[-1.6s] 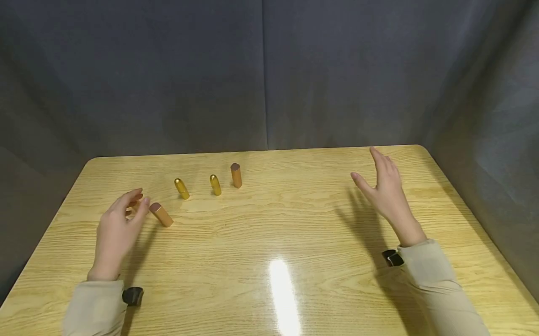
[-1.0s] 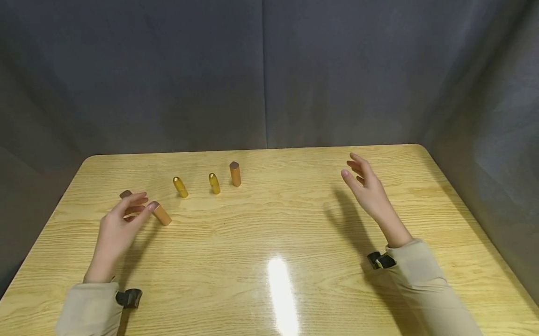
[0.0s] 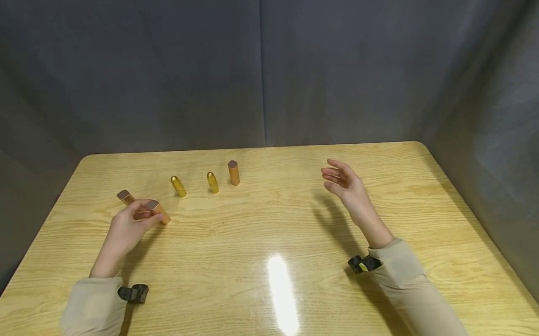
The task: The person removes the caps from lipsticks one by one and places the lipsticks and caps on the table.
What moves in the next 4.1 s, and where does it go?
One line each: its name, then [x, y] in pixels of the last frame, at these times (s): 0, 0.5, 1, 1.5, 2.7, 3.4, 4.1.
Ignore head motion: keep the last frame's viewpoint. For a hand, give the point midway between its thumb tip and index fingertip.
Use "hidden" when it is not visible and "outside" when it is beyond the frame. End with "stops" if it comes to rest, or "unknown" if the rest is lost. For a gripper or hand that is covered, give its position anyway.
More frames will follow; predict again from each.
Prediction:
rose-gold lipstick: [162, 216] [172, 213] [193, 209] [211, 208] [254, 209] [258, 203] [263, 206]
rose-gold lipstick cap: [155, 207] [165, 203] [188, 196] [210, 194] [258, 196] [263, 191] [268, 189]
left hand: [169, 206] [178, 202] [196, 196] [217, 195] [258, 201] [264, 200] [267, 197]
right hand: [324, 171] [314, 169] [302, 165] [285, 169] [263, 192] [265, 190] [269, 184]

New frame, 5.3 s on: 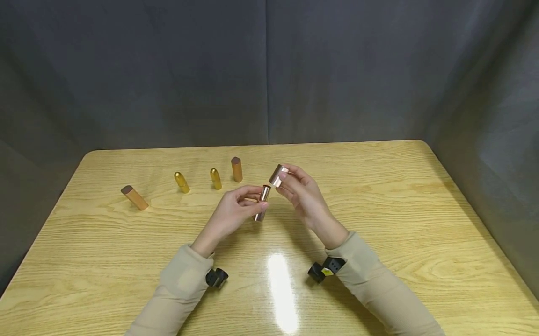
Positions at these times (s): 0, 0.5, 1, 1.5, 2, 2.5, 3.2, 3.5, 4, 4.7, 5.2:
rose-gold lipstick: [262, 203] [246, 199] [214, 195] [184, 191] [167, 186] [148, 182] [109, 184] [92, 191] [91, 201] [102, 206] [106, 209]
rose-gold lipstick cap: [278, 175] [290, 170] [307, 168] [324, 165] [338, 164] [348, 165] [359, 169] [363, 170] [366, 174] [373, 180] [374, 182]
left hand: [268, 195] [251, 191] [220, 185] [190, 181] [173, 177] [155, 175] [118, 178] [101, 183] [98, 195] [110, 199] [114, 201]
right hand: [281, 171] [292, 166] [308, 164] [322, 163] [333, 161] [342, 161] [353, 166] [357, 167] [360, 170] [365, 177] [367, 179]

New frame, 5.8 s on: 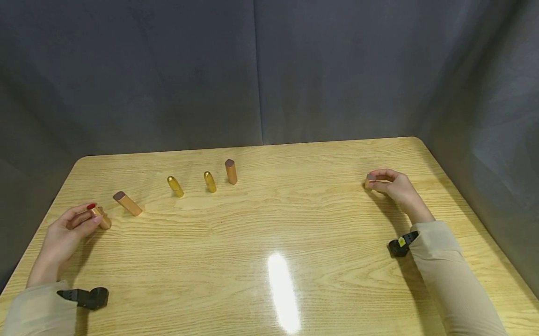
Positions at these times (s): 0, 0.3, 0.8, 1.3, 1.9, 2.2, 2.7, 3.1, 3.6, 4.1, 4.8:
right hand: [363, 179] [364, 180] [365, 180] [369, 178] [375, 171] [376, 166] [364, 158] [347, 160] [331, 163] [324, 165] [320, 166]

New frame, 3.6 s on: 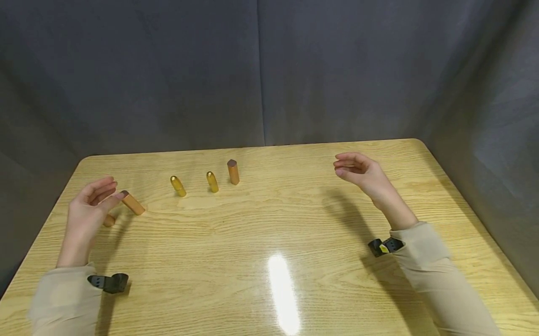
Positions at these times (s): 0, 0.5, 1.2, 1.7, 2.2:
rose-gold lipstick: [134, 204] [134, 204] [134, 204] [147, 199] hidden
rose-gold lipstick cap: [127, 197] [127, 197] [127, 195] [139, 191] hidden
left hand: [130, 184] [137, 189] [140, 191] [149, 186] unknown
right hand: [332, 164] [325, 166] [321, 167] [316, 164] unknown

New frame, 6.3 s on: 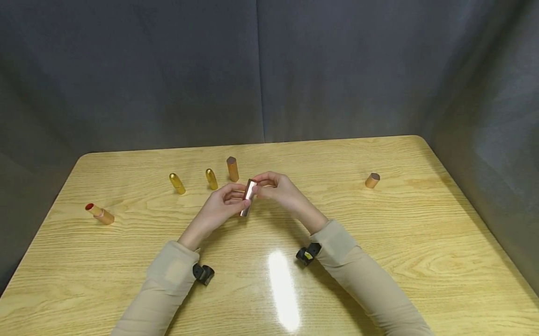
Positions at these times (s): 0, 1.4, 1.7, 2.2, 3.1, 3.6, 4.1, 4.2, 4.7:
rose-gold lipstick: [247, 203] [249, 203] [246, 200] [232, 196] [210, 188] [191, 186] [171, 185] [167, 185] [153, 187]
rose-gold lipstick cap: [251, 189] [256, 180] [263, 172] [272, 165] [291, 161] [298, 160] [307, 161] [310, 160] [322, 160]
left hand: [252, 193] [254, 190] [252, 190] [238, 187] [216, 180] [198, 177] [179, 177] [174, 177] [161, 179]
right hand: [255, 184] [261, 175] [268, 168] [277, 162] [292, 158] [299, 158] [307, 159] [309, 159] [321, 157]

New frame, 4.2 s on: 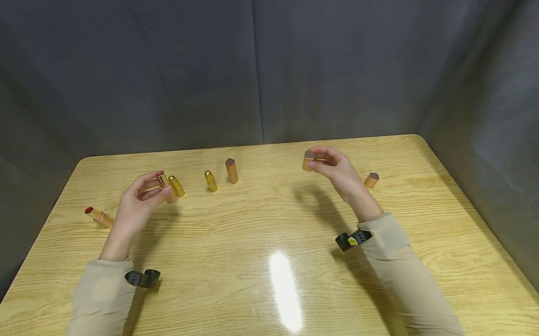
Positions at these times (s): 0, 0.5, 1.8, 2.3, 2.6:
rose-gold lipstick: [166, 188] [152, 190] [152, 196] [154, 198] hidden
rose-gold lipstick cap: [308, 161] [321, 161] [349, 157] [363, 155] hidden
left hand: [174, 179] [161, 181] [161, 189] [163, 190] unknown
right hand: [308, 159] [320, 157] [346, 155] [359, 153] unknown

